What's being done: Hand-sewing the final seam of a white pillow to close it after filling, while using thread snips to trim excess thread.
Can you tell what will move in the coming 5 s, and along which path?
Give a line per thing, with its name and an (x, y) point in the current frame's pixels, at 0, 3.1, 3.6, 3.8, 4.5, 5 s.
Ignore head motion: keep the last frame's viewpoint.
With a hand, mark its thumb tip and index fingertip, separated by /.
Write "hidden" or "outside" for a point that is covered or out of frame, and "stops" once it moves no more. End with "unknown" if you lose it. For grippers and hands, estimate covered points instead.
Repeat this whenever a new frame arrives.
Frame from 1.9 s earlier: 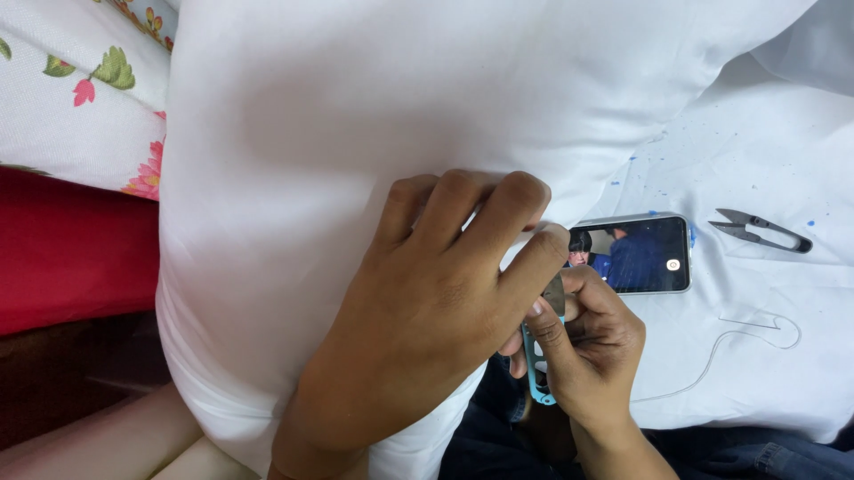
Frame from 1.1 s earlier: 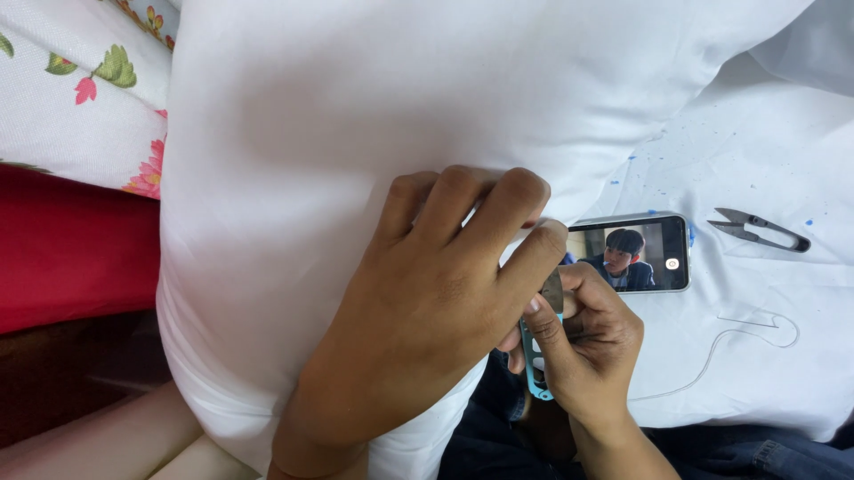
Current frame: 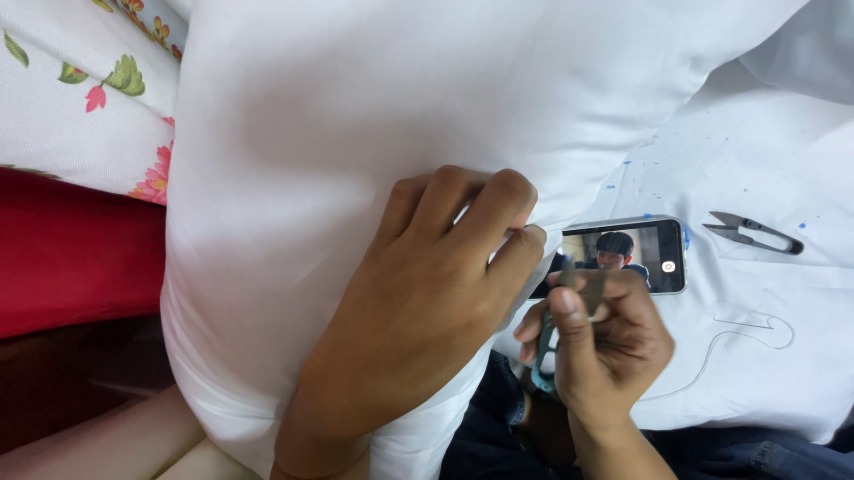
blue-handled thread snips: (560, 323) hidden hidden hidden (679, 341) (606, 308)

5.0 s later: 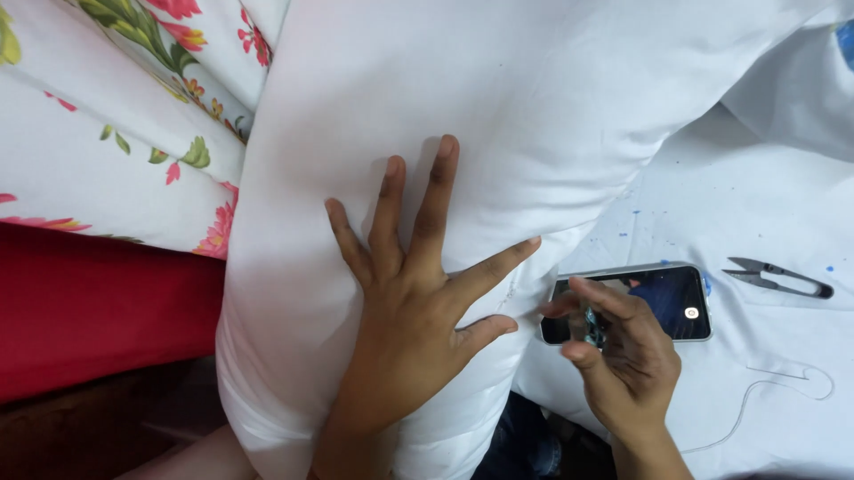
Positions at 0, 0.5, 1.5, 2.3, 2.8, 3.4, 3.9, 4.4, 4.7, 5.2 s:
blue-handled thread snips: (586, 324) (535, 319) (578, 338) (592, 360) (548, 370) (535, 379) (525, 374) (519, 369) stops
left hand: (525, 333)/(538, 242) (518, 325)/(531, 242) (513, 308)/(488, 319) (504, 285)/(498, 276) (495, 299)/(481, 312) (526, 278)/(510, 289) (520, 279)/(526, 268) (518, 284)/(526, 257) (513, 278)/(518, 250) (504, 288)/(503, 279)
right hand: (564, 345)/(584, 283) (520, 326)/(535, 296) (542, 339)/(564, 303) (629, 330)/(555, 324) (565, 343)/(500, 341) (553, 348)/(493, 355) (542, 336)/(493, 358) (541, 335)/(490, 347) (524, 342)/(483, 335) (516, 348)/(487, 360)

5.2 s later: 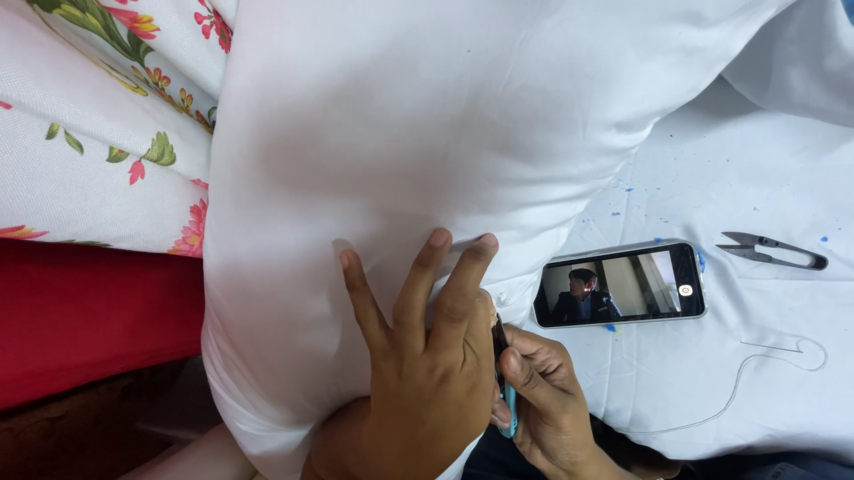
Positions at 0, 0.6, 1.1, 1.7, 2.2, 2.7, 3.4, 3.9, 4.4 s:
blue-handled thread snips: (504, 373) (505, 376) (593, 339) (740, 296) (595, 285) hidden hidden hidden hidden
smartphone: (619, 284) (619, 284) (619, 284) (619, 284) (616, 293) (610, 300) (616, 306) (752, 236) (770, 234)
left hand: (488, 292)/(487, 282) (484, 299)/(487, 305) (513, 306)/(507, 280) (533, 336)/(519, 280) (538, 340)/(524, 287) (538, 344)/(525, 287) (533, 340)/(520, 290) (529, 353)/(523, 298) (550, 357)/(534, 295)
right hand: (505, 354)/(476, 367) (501, 347)/(481, 369) (597, 350)/(564, 309) (689, 307)/(706, 262) (631, 322)/(592, 252) (636, 325)/(566, 277) (631, 294)/(568, 272) (743, 279)/(791, 168) (778, 302)/(789, 151)

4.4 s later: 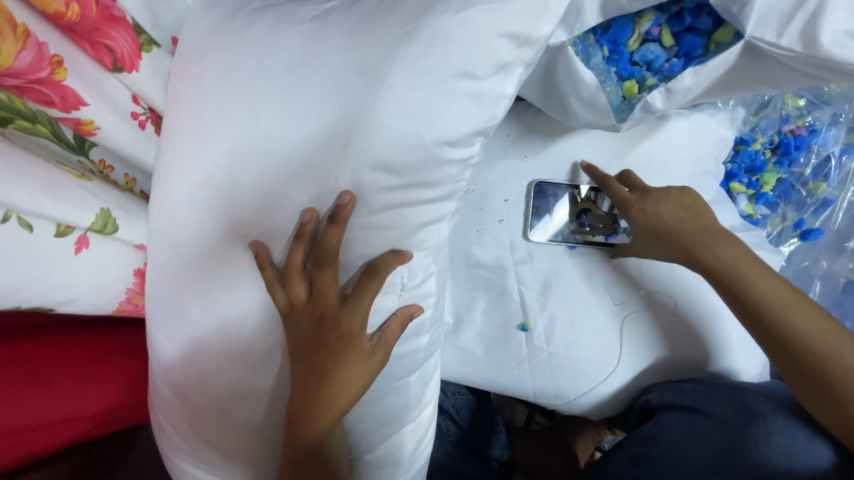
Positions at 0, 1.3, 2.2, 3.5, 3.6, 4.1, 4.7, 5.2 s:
blue-handled thread snips: hidden (474, 257) (444, 277) (430, 309) (438, 318) (432, 318) (502, 290) (555, 204)
smartphone: (591, 215) (512, 220) (512, 220) (512, 220) (512, 220) (512, 220) (512, 220) (525, 224)
left hand: (429, 307)/(405, 261) (397, 289)/(386, 253) (382, 281)/(382, 251) (383, 286)/(381, 257) (383, 286)/(383, 257) (381, 287)/(380, 256) (388, 289)/(392, 279) (399, 287)/(397, 274)
right hand: (616, 264)/(587, 158) (465, 283)/(459, 267) (447, 289)/(438, 262) (429, 310)/(425, 302) (432, 311)/(426, 300) (403, 279)/(402, 276) (473, 265)/(477, 262) (540, 217)/(541, 175)

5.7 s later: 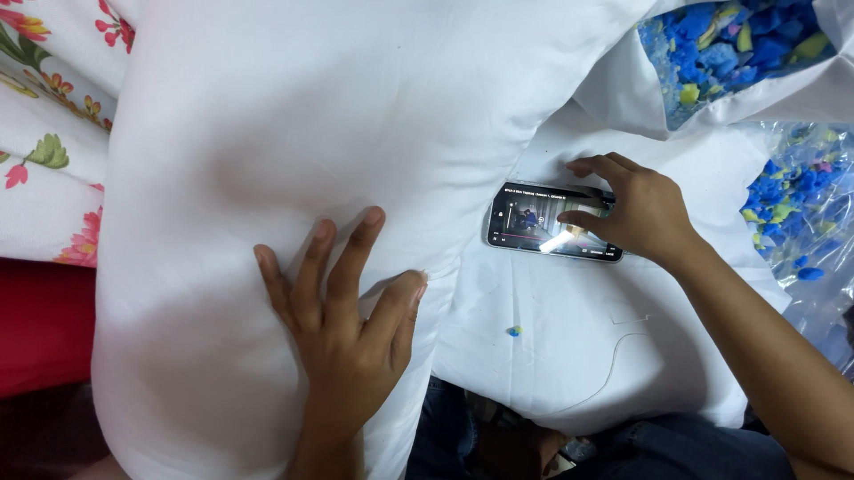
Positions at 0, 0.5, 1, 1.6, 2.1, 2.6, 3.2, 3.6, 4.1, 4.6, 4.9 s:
blue-handled thread snips: (594, 200) (600, 204) (521, 337) (482, 337) (493, 321) (462, 283) (450, 282) (445, 282) (442, 280) (453, 280) (456, 286)
left hand: (428, 275)/(412, 289) (419, 291)/(408, 298) (427, 295)/(417, 259) (420, 297)/(416, 256) (410, 287)/(414, 256) (412, 295)/(407, 254) (413, 293)/(408, 255) (413, 291)/(411, 255) (415, 289)/(410, 253) (417, 293)/(413, 258) (422, 300)/(412, 260)
right hand: (568, 221)/(579, 170) (575, 214)/(584, 179) (480, 314)/(455, 291) (477, 301)/(434, 281) (456, 315)/(448, 288) (436, 284)/(471, 269) (427, 275)/(476, 259) (426, 267)/(472, 256) (429, 263)/(473, 253) (419, 281)/(466, 268) (419, 295)/(466, 274)

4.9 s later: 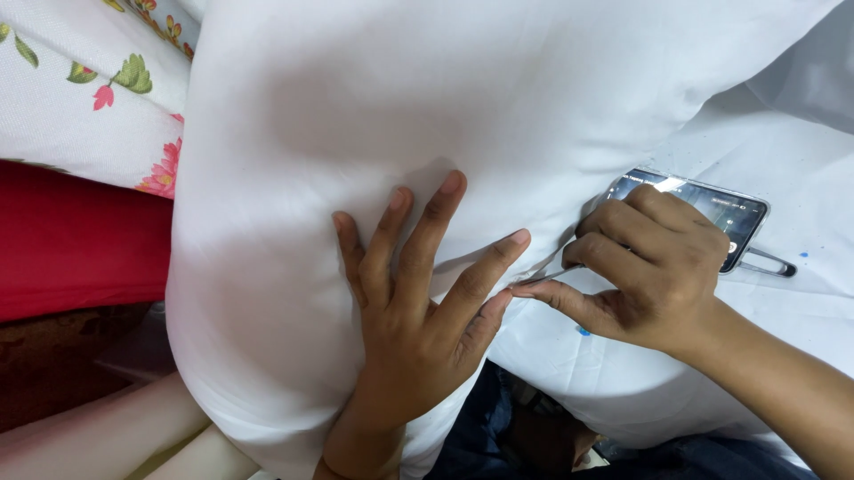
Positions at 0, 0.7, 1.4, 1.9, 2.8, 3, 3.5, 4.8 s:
blue-handled thread snips: (558, 273) (568, 281) (548, 339) (600, 351) (578, 291) (569, 291) stops
left hand: (519, 283)/(523, 237) (522, 290)/(525, 239) (518, 284)/(529, 239) (540, 308)/(534, 243) (513, 290)/(530, 244) (513, 293)/(530, 244) (514, 295)/(528, 245) (520, 295)/(531, 246)
right hand: (511, 276)/(572, 262) (522, 279)/(581, 266) (537, 262)/(540, 271) (560, 290)/(559, 296) (556, 306)/(580, 277) (547, 294)/(579, 277) (545, 295)/(578, 285) (556, 285)/(587, 273)

